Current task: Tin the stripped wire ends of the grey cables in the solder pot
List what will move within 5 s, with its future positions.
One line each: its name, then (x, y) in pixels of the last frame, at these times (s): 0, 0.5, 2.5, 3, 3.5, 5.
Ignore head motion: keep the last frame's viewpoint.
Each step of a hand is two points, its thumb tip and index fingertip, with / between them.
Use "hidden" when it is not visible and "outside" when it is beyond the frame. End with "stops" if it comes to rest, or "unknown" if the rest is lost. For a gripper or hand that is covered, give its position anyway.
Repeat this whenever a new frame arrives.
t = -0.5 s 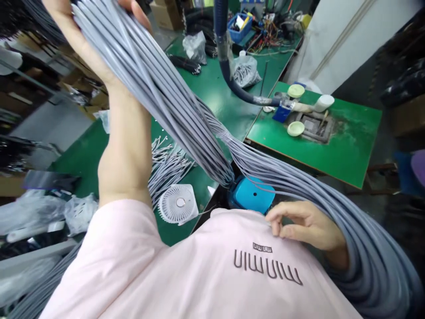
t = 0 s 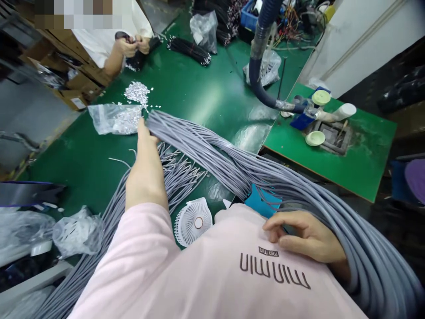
bundle of grey cables: (206, 151) (194, 149) (301, 164) (222, 148) (234, 124) (254, 129)
left hand: (131, 106)/(154, 114) (159, 122)/(142, 122) unknown
right hand: (278, 239)/(266, 231) (272, 228)/(260, 221) unknown

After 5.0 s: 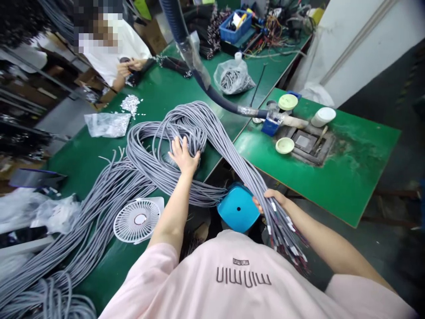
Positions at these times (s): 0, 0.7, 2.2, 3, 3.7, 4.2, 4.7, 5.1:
bundle of grey cables: (189, 133) (199, 137) (226, 139) (225, 136) (246, 121) (245, 131) (245, 134) (243, 129)
blue plastic stool: (238, 209) (238, 209) (238, 209) (239, 207) (255, 197) stops
left hand: (200, 153)/(185, 138) (185, 162)/(168, 148) (219, 207)/(207, 198) (253, 221)/(248, 220) (274, 148)/(275, 141) (261, 159)/(261, 146) (261, 157)/(258, 149) (264, 154)/(259, 148)
right hand: (263, 195)/(254, 195) (327, 207)/(319, 201) (325, 196)/(337, 184) (329, 199)/(336, 185) (324, 196)/(336, 184) (337, 194)/(340, 181) (335, 174)/(335, 164) (321, 173)/(327, 168)

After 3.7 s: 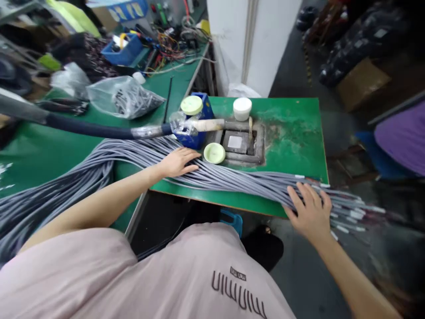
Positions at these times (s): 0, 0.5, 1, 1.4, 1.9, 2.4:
bundle of grey cables: (123, 152) (147, 161) (151, 165) (140, 160) (131, 159) (126, 161)
left hand: (199, 168)/(202, 157) (194, 187)/(189, 170) (192, 185)/(189, 174) (193, 179)/(188, 173) stops
right hand: (285, 205)/(288, 186) (296, 197)/(292, 178) (282, 172)/(277, 159) (266, 179)/(271, 168) (272, 195)/(274, 183) (233, 183)/(238, 178)

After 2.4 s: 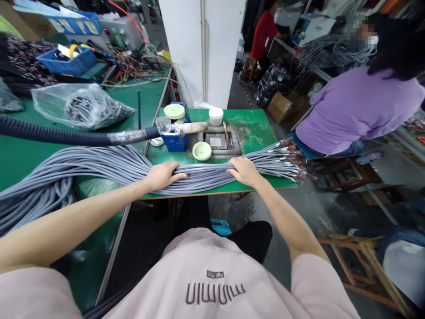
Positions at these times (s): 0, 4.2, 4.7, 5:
bundle of grey cables: (110, 164) (59, 181) (54, 183) (10, 184)
left hand: (186, 174)/(176, 173) outside outside unknown

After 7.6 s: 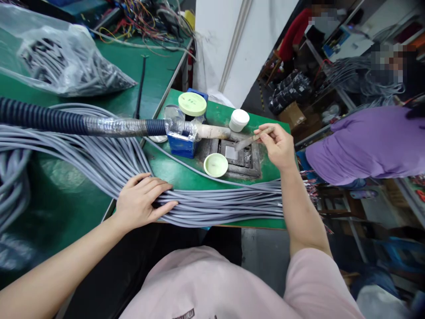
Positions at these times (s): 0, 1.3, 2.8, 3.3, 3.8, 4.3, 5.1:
bundle of grey cables: (93, 159) (98, 159) (104, 161) (104, 161) (106, 162) stops
small flat scraper stick: (248, 141) (238, 147) (234, 142) (233, 143) (239, 145) (245, 144) (248, 147)
right hand: (262, 133)/(260, 129) (245, 141)/(242, 139) (240, 137)/(236, 134) (237, 137)/(234, 135) (240, 139)/(237, 137) (245, 137)/(242, 136) (248, 141)/(244, 139)

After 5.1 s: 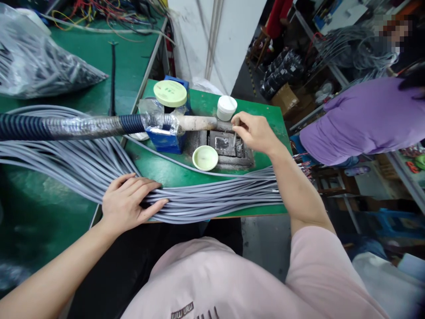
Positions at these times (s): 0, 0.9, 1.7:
bundle of grey cables: (83, 164) (93, 161) (79, 167)
small flat scraper stick: (235, 136) (245, 138) (247, 154)
right hand: (235, 129)/(232, 127) (245, 128)/(243, 128) (249, 158)/(244, 152)

